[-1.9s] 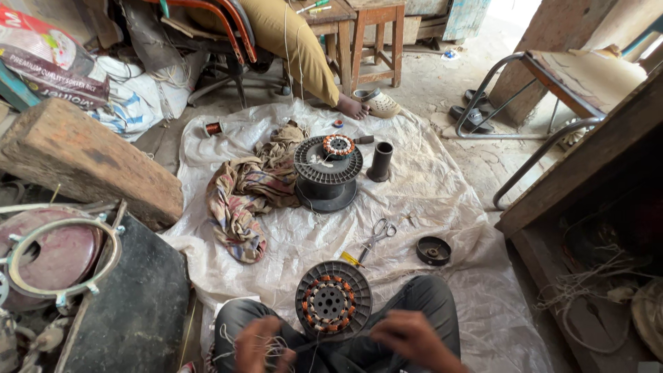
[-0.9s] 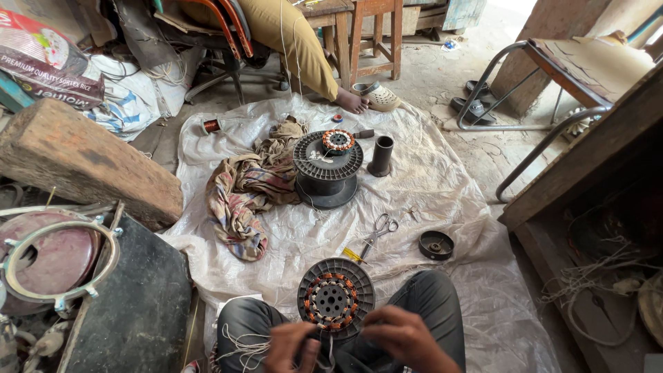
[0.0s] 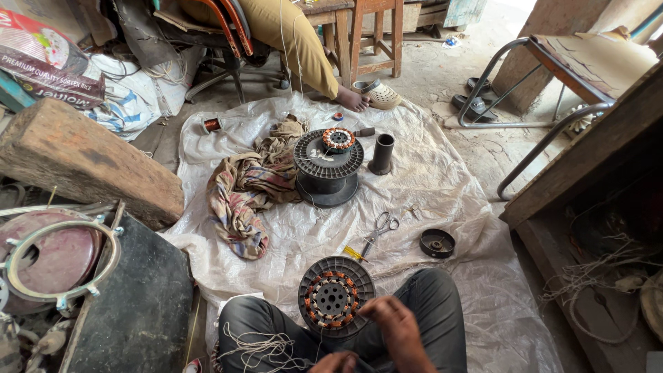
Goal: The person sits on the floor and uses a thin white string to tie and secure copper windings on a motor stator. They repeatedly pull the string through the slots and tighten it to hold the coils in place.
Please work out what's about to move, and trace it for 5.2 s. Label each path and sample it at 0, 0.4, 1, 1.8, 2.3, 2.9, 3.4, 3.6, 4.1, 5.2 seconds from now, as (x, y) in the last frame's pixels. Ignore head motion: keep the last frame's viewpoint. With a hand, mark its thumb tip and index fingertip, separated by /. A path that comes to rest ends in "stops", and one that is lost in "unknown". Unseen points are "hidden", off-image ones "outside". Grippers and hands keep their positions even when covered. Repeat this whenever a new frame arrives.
thin white string: (264, 349) (264, 352) (262, 356) (264, 352) (266, 352) (257, 352) (259, 365) (260, 371) outside (315, 346)
left hand: (354, 354)/(354, 350) (336, 351)/(331, 338) (333, 359)/(331, 358) (320, 341)/(317, 339) (325, 343)/(322, 341) (324, 333)/(316, 326) (335, 347)/(328, 337) (341, 358)/(339, 353) (336, 365)/(333, 361) (315, 365)/(324, 368)
right hand: (382, 306)/(372, 310) (359, 346)/(358, 340) (348, 358)/(347, 350) (350, 312)/(349, 309) (344, 314)/(344, 311) (336, 319)/(338, 316) (334, 342)/(336, 336) (333, 347)/(335, 337) outside (500, 285)/(515, 269)

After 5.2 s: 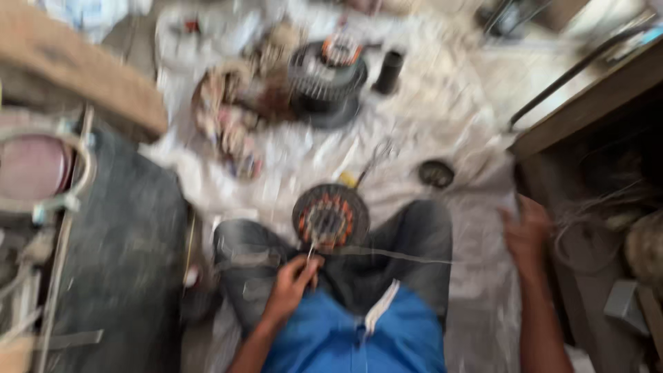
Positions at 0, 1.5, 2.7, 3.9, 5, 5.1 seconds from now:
thin white string: (313, 249) (323, 251) (327, 246) (340, 238) (332, 234) (331, 235)
left hand: (313, 263)/(321, 267) (323, 270)/(327, 269) (315, 279)/(319, 274) (332, 241)/(336, 231) (327, 246)/(327, 238) (326, 245)/(327, 238)
right hand: (498, 204)/(517, 190) (465, 212)/(481, 197) (515, 196)/(507, 191) (343, 253)/(344, 246) (335, 235)/(335, 230) (335, 235)/(336, 228)

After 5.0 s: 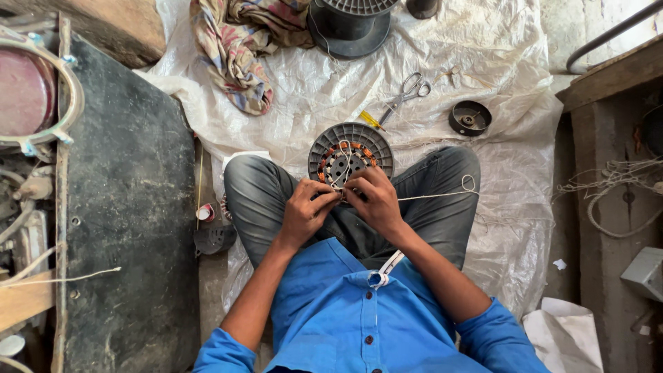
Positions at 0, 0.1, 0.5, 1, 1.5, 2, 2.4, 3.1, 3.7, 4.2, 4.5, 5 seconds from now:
thin white string: (343, 191) (342, 191) (349, 205) (392, 192) (356, 215) (342, 225) (344, 224) (343, 230) (365, 226) (330, 216) (283, 231) (273, 206)
left hand: (337, 203)/(337, 195) (336, 202)/(338, 194) (340, 209)/(339, 197) (340, 207)/(338, 197) (339, 206)/(339, 196) (338, 207)/(339, 197) (338, 205)/(337, 196) (344, 221)/(345, 212) (352, 246)/(347, 224) (271, 232)/(269, 218) (347, 262)/(350, 238) (337, 239)/(330, 202)
right hand: (346, 192)/(347, 186) (346, 191)/(348, 184) (370, 203)/(388, 183) (539, 168)/(538, 168) (363, 229)/(359, 223) (345, 253)/(342, 244) (345, 250)/(342, 242) (346, 254)/(344, 246) (407, 222)/(409, 219) (462, 176)/(465, 171) (358, 249)/(357, 240) (367, 230)/(365, 222)

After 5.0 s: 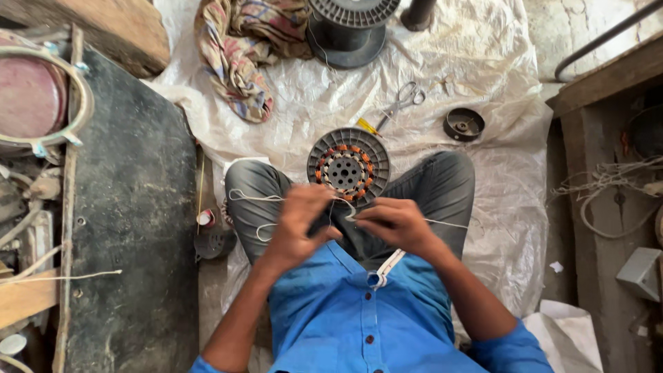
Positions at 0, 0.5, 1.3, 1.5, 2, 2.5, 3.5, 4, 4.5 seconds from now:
thin white string: (271, 202) (276, 203) (266, 211) (305, 203) (263, 215) (262, 206) (261, 212) stops
left hand: (334, 234)/(327, 198) (258, 181)/(234, 162) (338, 239)/(337, 209) (293, 209)/(299, 202) (344, 241)/(346, 238) (341, 237)/(332, 202) (344, 245)/(349, 228) (341, 231)/(339, 220) (339, 223)/(334, 217)
right hand: (362, 227)/(360, 219) (393, 202)/(393, 198) (351, 235)/(351, 228) (384, 212)/(384, 205) (359, 232)/(361, 226) (372, 228)/(371, 221) (400, 177)/(395, 170) (348, 227)/(348, 223) (350, 226)/(353, 220)

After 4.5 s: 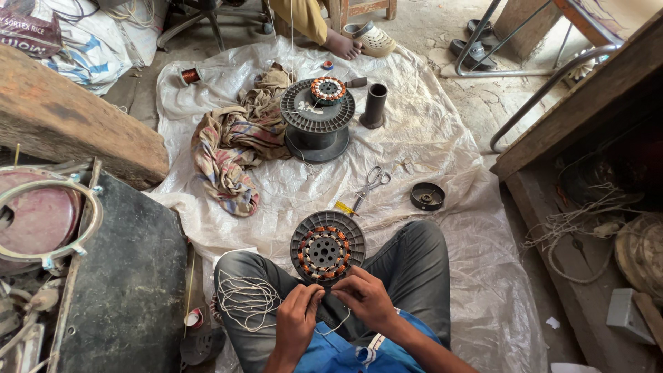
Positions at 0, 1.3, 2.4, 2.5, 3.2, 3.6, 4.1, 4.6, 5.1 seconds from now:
thin white string: (250, 298) (249, 298) (252, 302) (251, 301) (250, 302) (313, 281) (316, 276) (317, 280) (322, 277)
left hand: (324, 293)/(319, 288) (326, 293)/(311, 287) (323, 298)/(322, 292) (323, 300)/(322, 293) (335, 322)/(335, 321) (308, 295)/(319, 296) (315, 292)/(320, 290) (321, 300)/(324, 297) (312, 299)/(314, 295)
right hand: (335, 295)/(337, 288) (336, 266)/(336, 263) (327, 275)/(328, 266) (325, 279)/(326, 267) (341, 316)/(327, 304) (532, 215)/(529, 212) (375, 293)/(370, 292) (376, 274)/(378, 255) (514, 212)/(517, 205)

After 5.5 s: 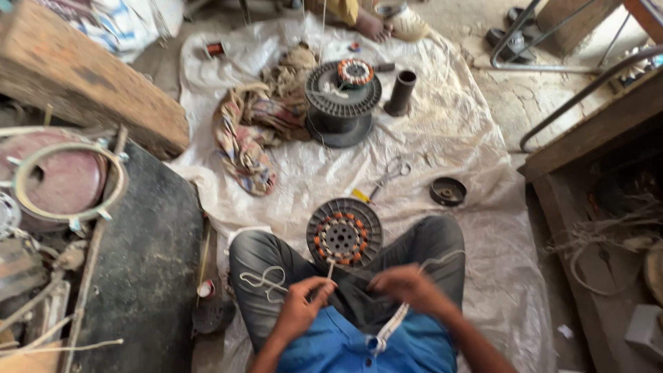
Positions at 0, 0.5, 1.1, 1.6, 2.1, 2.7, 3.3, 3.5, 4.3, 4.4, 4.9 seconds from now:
thin white string: (333, 267) (334, 270) (335, 266) (336, 268) (339, 282) (339, 259) (347, 253) (349, 256) (338, 250) (338, 250) (343, 256)
left hand: (332, 289)/(334, 287) (331, 290)/(332, 286) (317, 298)/(319, 293) (317, 318)/(319, 304) (326, 287)/(330, 272) (333, 260)/(337, 254) (333, 263)/(337, 253) (333, 269)/(338, 260) stops
right hand: (384, 288)/(377, 283) (385, 263)/(388, 240) (419, 265)/(420, 260) (467, 244)/(477, 229) (370, 341)/(361, 338) (347, 281)/(348, 264) (347, 274)/(346, 264) (347, 278)/(348, 271) (342, 249)/(346, 246) (344, 252)/(347, 247) (340, 291)/(348, 277)

